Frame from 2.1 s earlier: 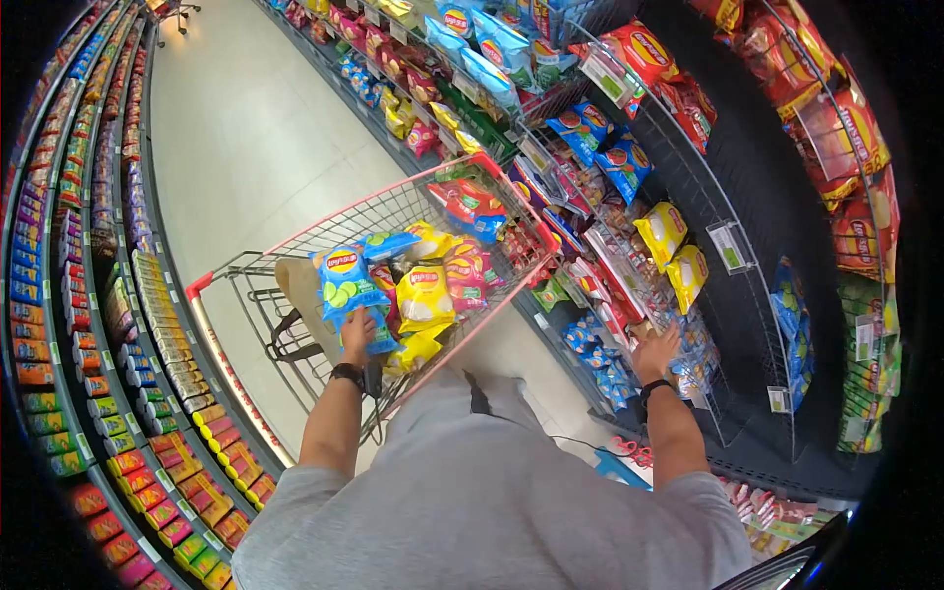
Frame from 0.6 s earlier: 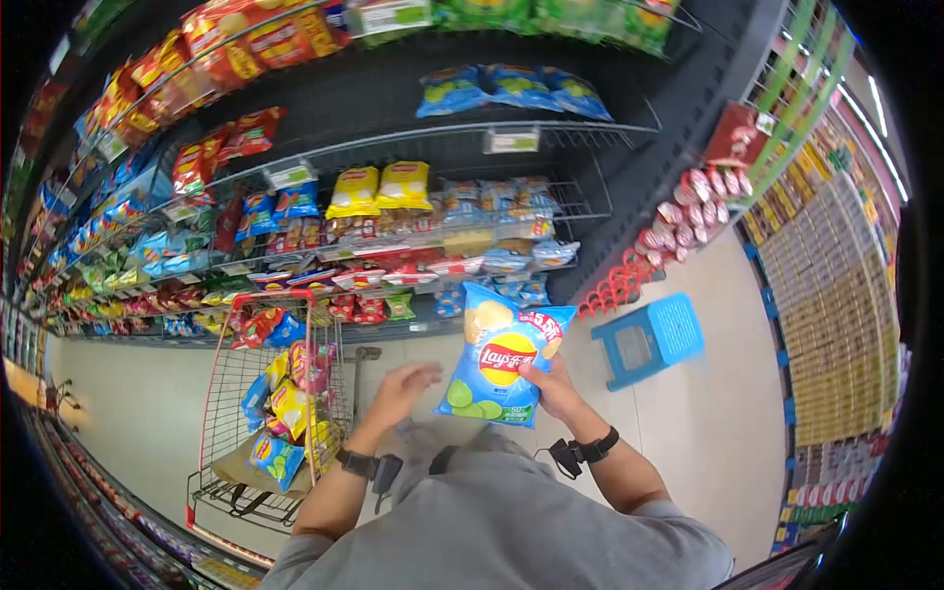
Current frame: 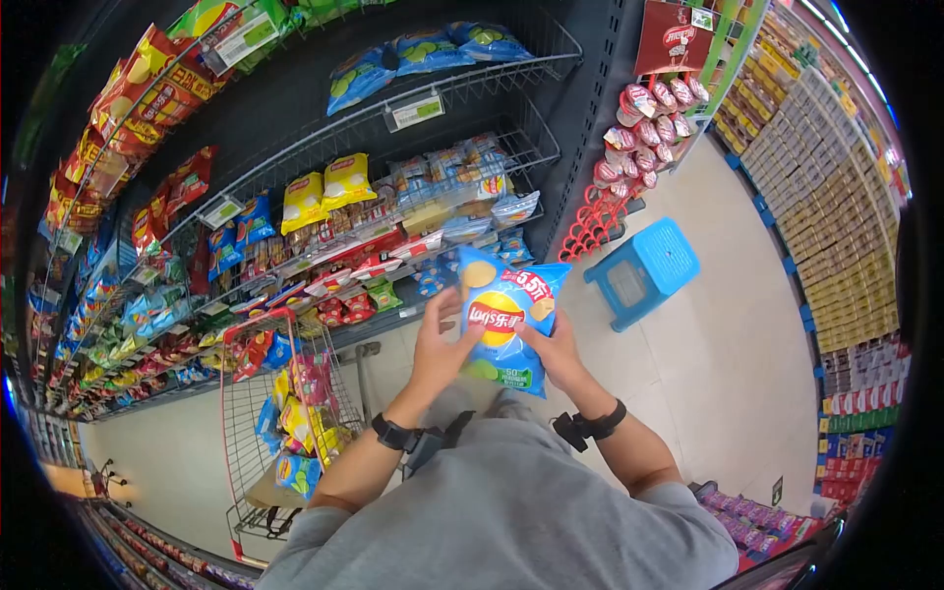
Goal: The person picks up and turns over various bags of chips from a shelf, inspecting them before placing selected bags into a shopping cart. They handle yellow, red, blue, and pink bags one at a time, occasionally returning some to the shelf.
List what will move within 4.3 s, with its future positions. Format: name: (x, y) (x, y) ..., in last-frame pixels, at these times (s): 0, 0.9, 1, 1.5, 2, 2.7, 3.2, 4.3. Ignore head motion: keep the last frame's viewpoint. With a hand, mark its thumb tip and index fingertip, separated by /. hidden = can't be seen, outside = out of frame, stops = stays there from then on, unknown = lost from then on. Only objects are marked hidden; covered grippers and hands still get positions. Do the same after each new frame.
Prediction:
blue Lay's lime chip bag: (506, 320) (384, 288) (383, 289) (400, 256) (371, 233) (508, 16) (516, 39) (516, 39)
left hand: (479, 331)/(459, 296) (357, 280)/(364, 269) (355, 270)/(367, 264) (357, 266)/(353, 240) (355, 236)/(349, 217) (486, 30)/(468, 11) (456, 104)/(459, 84) (283, 401)/(282, 397)
right hand: (518, 326)/(525, 298) (385, 285)/(393, 277) (382, 280)/(387, 280) (379, 269)/(405, 244) (390, 240)/(405, 199) (531, 18)/outside (508, 34)/(503, 22) (219, 306)/(218, 308)

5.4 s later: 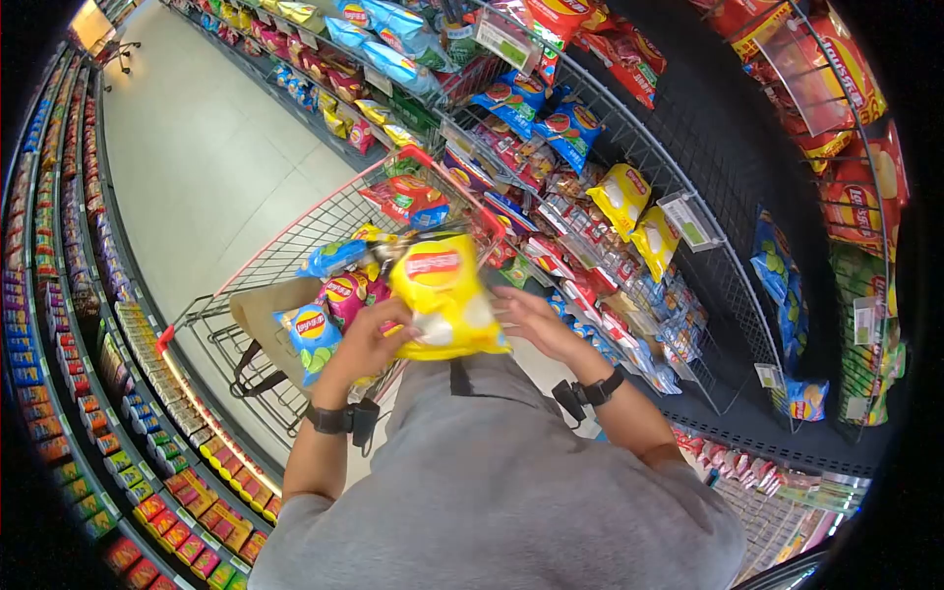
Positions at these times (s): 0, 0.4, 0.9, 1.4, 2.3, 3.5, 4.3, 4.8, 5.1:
yellow Lay's chip bag: (441, 295) (524, 330) (581, 379) (649, 409) (654, 449) (613, 370) (623, 341) (654, 345) (644, 335)
left hand: (417, 333)/(408, 329) (475, 359)/(478, 307) (592, 385)/(581, 345) (648, 441)/(659, 412) (653, 468)/(664, 439) (621, 358)/(618, 338) (643, 335)/(640, 316) (680, 345)/(675, 328) (665, 343)/(655, 319)
right hand: (510, 303)/(493, 293) (540, 330)/(538, 308) (602, 397)/(606, 369) (665, 437)/(675, 410) (703, 463)/(706, 452) (646, 382)/(643, 366) (649, 366)/(660, 349) (681, 361)/(680, 347) (670, 353)/(669, 336)

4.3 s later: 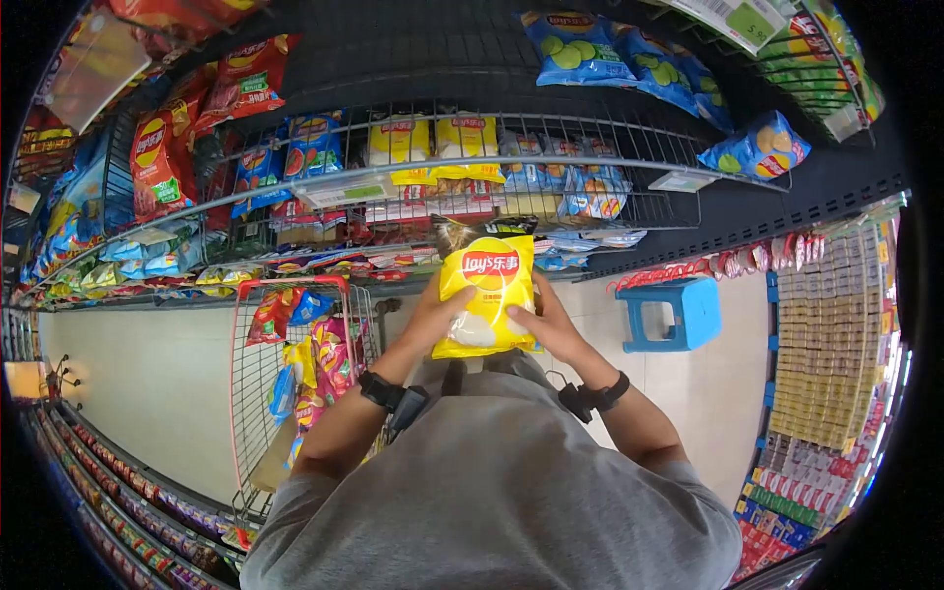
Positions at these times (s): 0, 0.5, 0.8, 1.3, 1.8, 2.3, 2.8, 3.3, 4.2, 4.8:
yellow Lay's chip bag: (485, 291) (528, 258) (516, 254) (490, 266) (530, 224) (532, 153) stops
yellow Lay's chip bag: (362, 434) (362, 434) (362, 434) (362, 434) (362, 434) (362, 434) (362, 434) (364, 424) (327, 402) (533, 368)
left hand: (472, 289)/(466, 265) (534, 251)/(522, 233) (519, 261)/(497, 242) (499, 282)/(467, 260) (542, 236)/(504, 209) (529, 202)/(516, 180) (428, 368)/(424, 359) (351, 444)/(339, 440) (297, 439)/(294, 436) (492, 401)/(499, 398)
right hand: (510, 307)/(522, 270) (560, 259)/(555, 238) (543, 259)/(535, 237) (516, 266)/(505, 245) (563, 231)/(556, 210) (558, 190)/(559, 169) (462, 310)/(449, 305) (368, 374)/(359, 368) (363, 393)/(357, 386) (555, 298)/(511, 321)

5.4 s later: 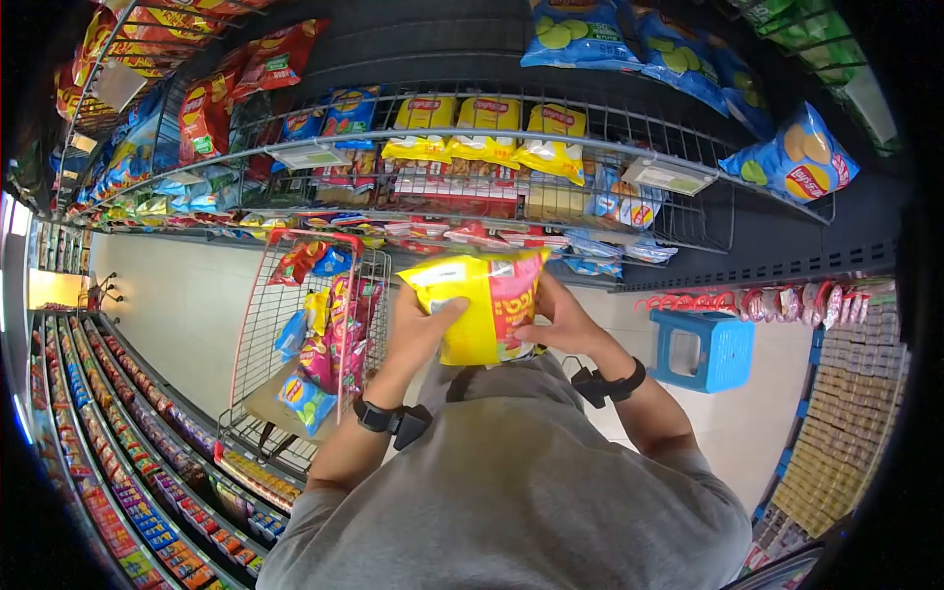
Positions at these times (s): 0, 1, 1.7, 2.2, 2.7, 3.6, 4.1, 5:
yellow Lay's chip bag: (555, 142) (555, 142) (555, 142) (555, 142) (555, 142) (562, 139) (565, 148) (489, 134)
yellow Lay's chip bag: (478, 305) (367, 295) (348, 284) (362, 258) (370, 224) (420, 163) (415, 159) (403, 182)
yellow Lay's chip bag: (487, 130) (487, 130) (487, 130) (487, 130) (487, 130) (487, 130) (487, 130) (461, 114)
left hand: (467, 301)/(445, 266) (351, 263)/(354, 242) (330, 235)/(344, 245) (293, 276)/(295, 267) (329, 193)/(338, 174) (396, 175)/(392, 161) (383, 175)/(374, 165) (366, 173)/(364, 160)
right hand: (514, 331)/(516, 259) (368, 295)/(377, 275) (336, 273)/(350, 278) (375, 220)/(357, 231) (364, 197)/(383, 179) (577, 153)/(592, 143) (588, 143)/(600, 136) (474, 82)/(479, 73)

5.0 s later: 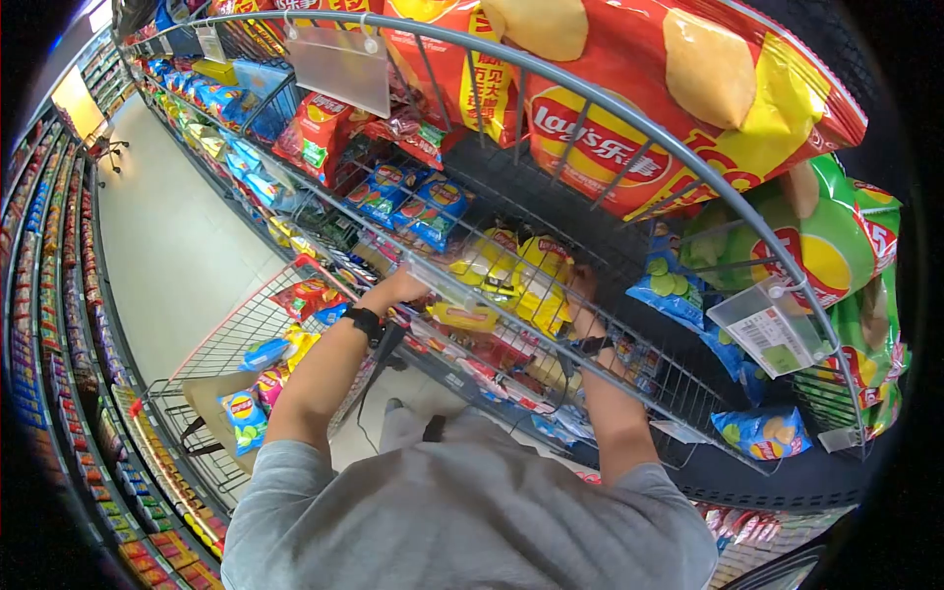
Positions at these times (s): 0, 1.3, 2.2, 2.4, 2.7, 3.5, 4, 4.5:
yellow Lay's chip bag: (301, 345) (301, 345) (301, 345) (301, 345) (301, 345) (298, 340) (331, 367) (454, 440)
left hand: (438, 284)/(442, 271) (430, 286)/(436, 279) (313, 383)/(314, 381) (296, 379)/(297, 383) (294, 371)/(293, 374) (295, 356)/(298, 357) (268, 384)/(270, 380) (390, 493)/(400, 473)
right hand: (575, 270)/(580, 260) (486, 326)/(496, 316) (409, 335)/(406, 331) (374, 371)/(373, 364) (358, 381)/(359, 376) (366, 388)/(367, 385) (380, 364)/(362, 378) (464, 473)/(481, 433)

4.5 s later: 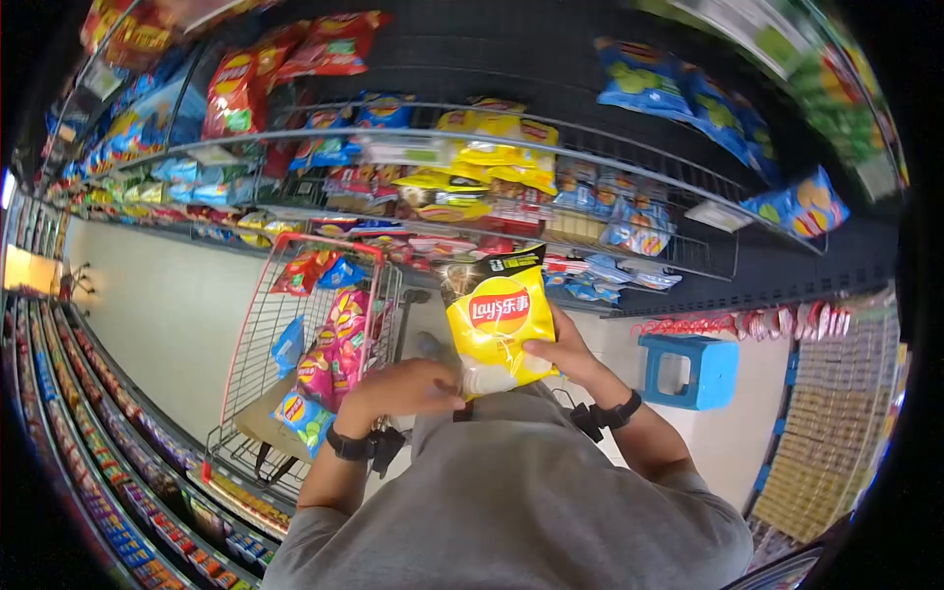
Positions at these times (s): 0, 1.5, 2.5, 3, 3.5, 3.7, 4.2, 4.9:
yellow Lay's chip bag: (499, 322) (542, 341) (571, 347) (530, 318) (576, 296) (575, 222) (543, 215) (540, 219)
left hand: (459, 406)/(460, 380) (552, 359)/(540, 334) (553, 338)/(543, 317) (554, 350)/(527, 320) (566, 311)/(547, 274) (573, 248)/(562, 204) (505, 227)/(507, 207) (321, 326)/(323, 322)
right hand: (524, 347)/(522, 300) (605, 396)/(608, 367) (600, 379)/(589, 349) (570, 406)/(573, 349) (611, 316)/(614, 284) (609, 257)/(620, 227) (574, 244)/(581, 211) (520, 317)/(516, 314)

